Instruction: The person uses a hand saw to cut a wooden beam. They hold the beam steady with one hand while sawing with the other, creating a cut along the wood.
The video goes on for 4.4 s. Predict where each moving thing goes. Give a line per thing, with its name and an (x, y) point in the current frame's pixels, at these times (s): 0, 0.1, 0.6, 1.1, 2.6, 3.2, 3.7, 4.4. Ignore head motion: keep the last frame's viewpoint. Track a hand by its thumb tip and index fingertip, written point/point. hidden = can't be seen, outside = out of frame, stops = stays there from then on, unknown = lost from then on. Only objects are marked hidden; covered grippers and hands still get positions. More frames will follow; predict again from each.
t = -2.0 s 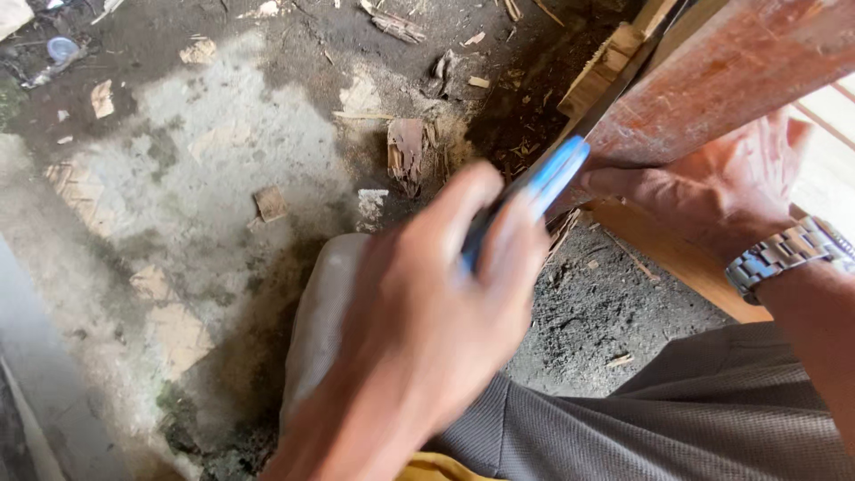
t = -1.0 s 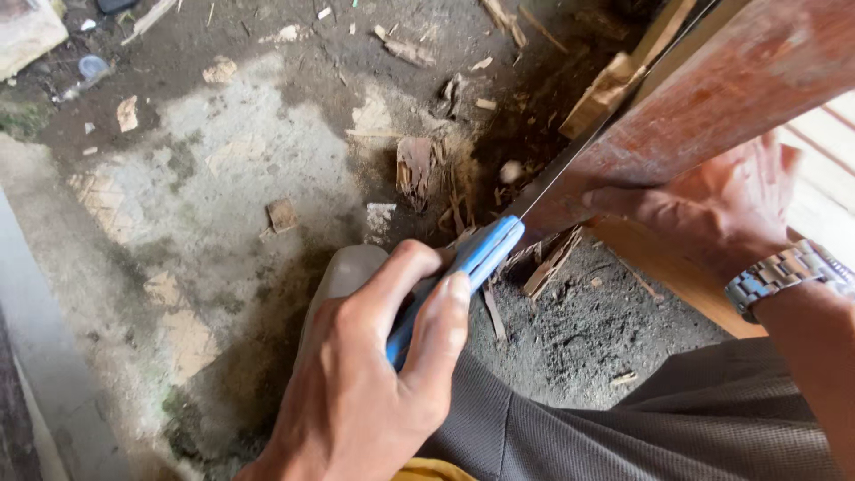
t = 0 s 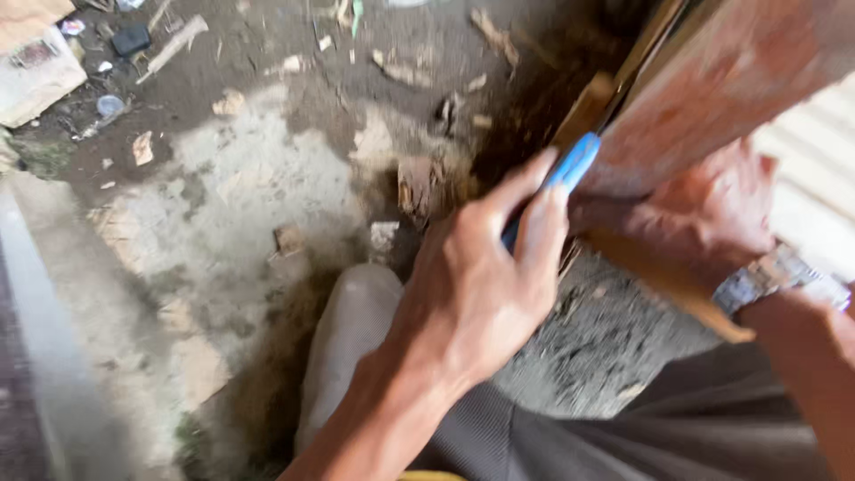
hand saw with blue handle: (583, 151) (539, 189) (563, 187) (578, 146) (511, 258) (511, 250) (491, 288) (564, 204)
left hand: (532, 217)/(529, 178) (484, 274)/(483, 230) (518, 246)/(513, 201) (523, 237)/(520, 200) (507, 269)/(501, 210) (464, 332)/(463, 277) (494, 291)/(483, 233) (534, 251)/(538, 217)
right hand: (589, 211)/(641, 98) (588, 202)/(631, 135) (571, 233)/(624, 129) (580, 218)/(628, 120) (580, 224)/(627, 133) (573, 233)/(625, 141) (566, 234)/(615, 149) (585, 225)/(660, 107)

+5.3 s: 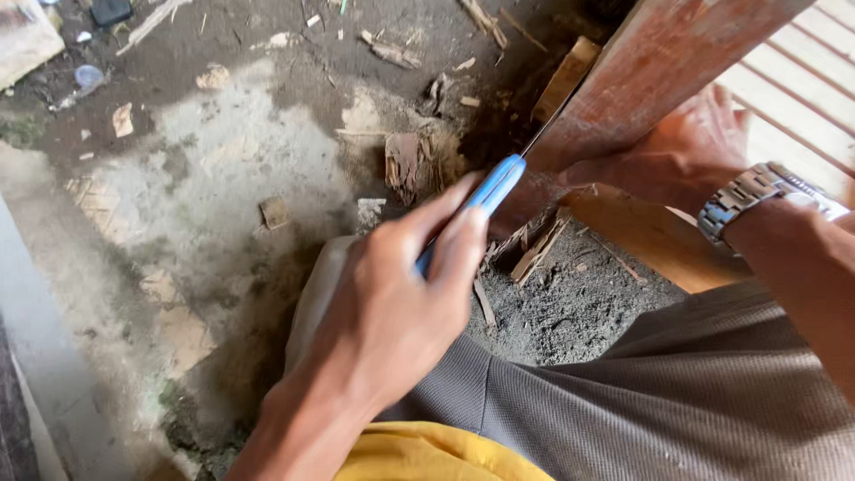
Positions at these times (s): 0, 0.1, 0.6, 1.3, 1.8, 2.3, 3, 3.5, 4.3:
hand saw with blue handle: (509, 171) (476, 222) (484, 205) (476, 246) (509, 187) (519, 198) (520, 185) (539, 175) (497, 234)
left hand: (467, 234)/(466, 199) (459, 249)/(455, 207) (446, 258)/(447, 222) (458, 275)/(458, 230) (479, 245)/(470, 215) (485, 253)/(480, 226) (482, 252)/(472, 219) (500, 234)/(490, 208) (495, 240)/(482, 206)
right hand: (565, 194)/(599, 113) (559, 201)/(600, 105) (564, 199)/(574, 132) (556, 195)/(578, 120) (559, 209)/(578, 105) (566, 198)/(589, 120) (567, 195)/(578, 138) (567, 212)/(601, 139) (568, 199)/(581, 164)

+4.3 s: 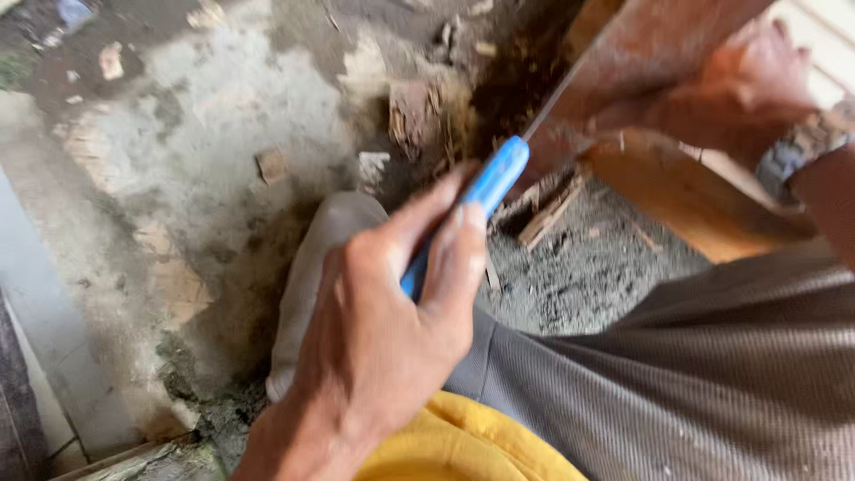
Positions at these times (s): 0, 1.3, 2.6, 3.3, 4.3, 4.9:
hand saw with blue handle: (512, 154) (572, 103) (612, 33) (588, 44) (609, 24) (586, 60)
left hand: (508, 158)/(495, 119) (549, 143)/(542, 140) (576, 80)/(572, 97) (512, 149)/(516, 158) (600, 29)/(588, 72) (554, 87)/(558, 128)
right hand: (601, 127)/(621, 85) (597, 141)/(674, 46) unknown

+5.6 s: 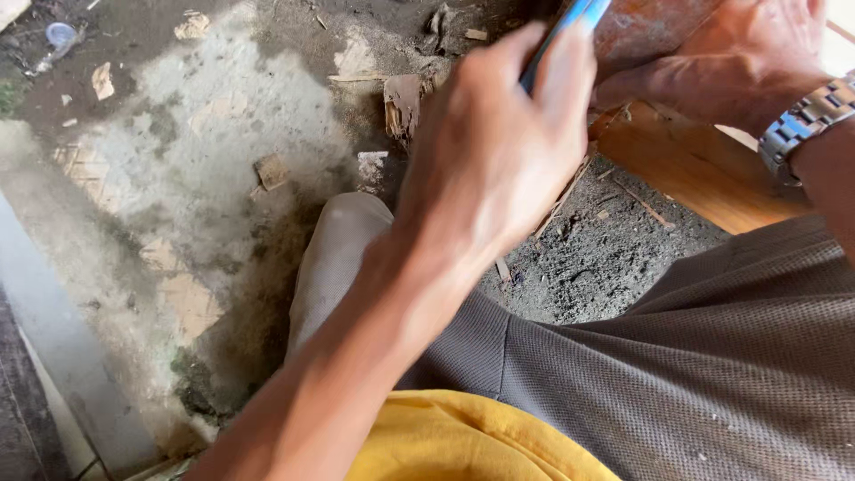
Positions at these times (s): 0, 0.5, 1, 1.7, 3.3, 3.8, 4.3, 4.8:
hand saw with blue handle: (588, 9) (566, 13) (521, 62) outside (510, 99) outside (563, 48) (474, 185)
left hand: outside/(595, 74) (543, 84)/(558, 64) (508, 112)/(522, 115) (559, 20)/(561, 66) (454, 194)/(465, 167) (571, 25)/(572, 61) (534, 115)/(532, 136) (437, 255)/(440, 205)
right hand: (596, 108)/(656, 30) (608, 113)/(684, 70) unknown

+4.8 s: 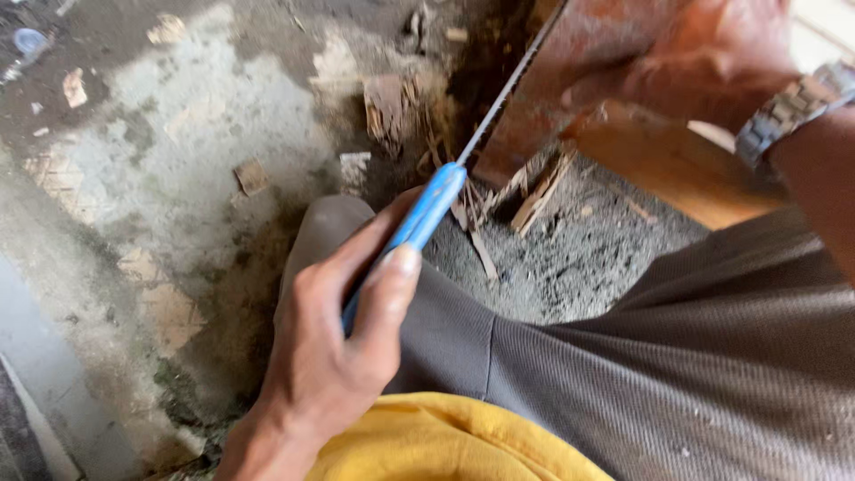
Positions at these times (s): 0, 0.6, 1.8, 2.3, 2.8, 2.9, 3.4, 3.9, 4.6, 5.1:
hand saw with blue handle: (448, 180) (527, 37) outside (427, 202) (531, 29) (478, 135) outside (453, 160) (449, 175) (457, 109)
left hand: (411, 253)/(415, 201) (477, 134)/(487, 102) outside/(543, 87) (395, 258)/(406, 205) (486, 128)/(498, 127) (451, 193)/(457, 168) (542, 19)/(545, 42) (433, 209)/(441, 166) (423, 221)/(422, 174) (422, 145)/(398, 117)
right hand: (569, 102)/(584, 54) (575, 108)/(621, 53) (554, 85)/(559, 58) (572, 101)/(621, 43) (580, 99)/(664, 28) (574, 108)/(651, 5) (573, 100)/outside (581, 71)/(649, 3) (565, 82)/outside (579, 44)/outside

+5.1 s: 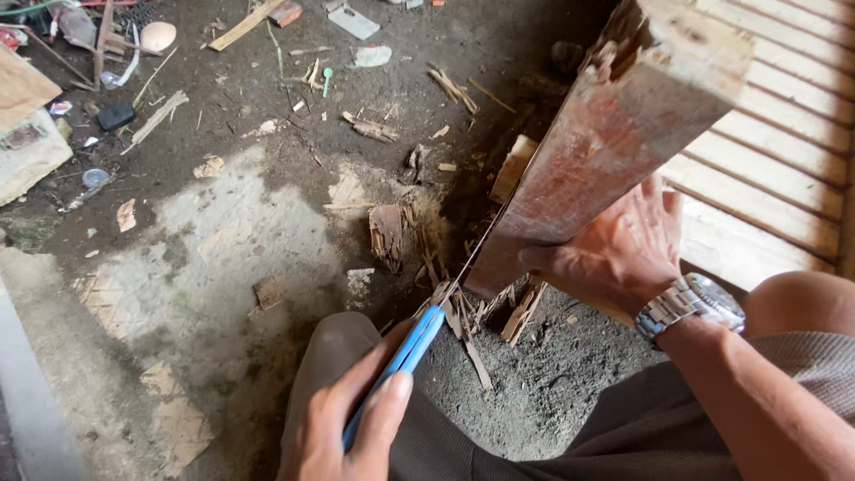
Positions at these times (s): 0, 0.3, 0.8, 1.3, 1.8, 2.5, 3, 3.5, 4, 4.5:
hand saw with blue handle: (430, 319) (477, 262) (417, 352) (483, 243) (497, 214) (506, 197) (464, 288) (415, 366) (479, 254) (507, 210)
left hand: (404, 354)/(391, 318) (456, 313)/(462, 290) (393, 400)/(392, 348) (452, 302)/(450, 278) (463, 294)/(466, 279) (478, 260)/(492, 259) (446, 331)/(447, 296) (399, 399)/(395, 352) (449, 325)/(451, 305) (487, 268)/(499, 289)
right hand: (519, 259)/(554, 157) (510, 265)/(555, 179) (512, 254)/(560, 174) (514, 258)/(564, 176) (512, 261)/(558, 173) (526, 255)/(563, 174) (506, 257)/(556, 170) (515, 256)/(565, 177) (517, 257)/(559, 170) (512, 261)/(548, 174)

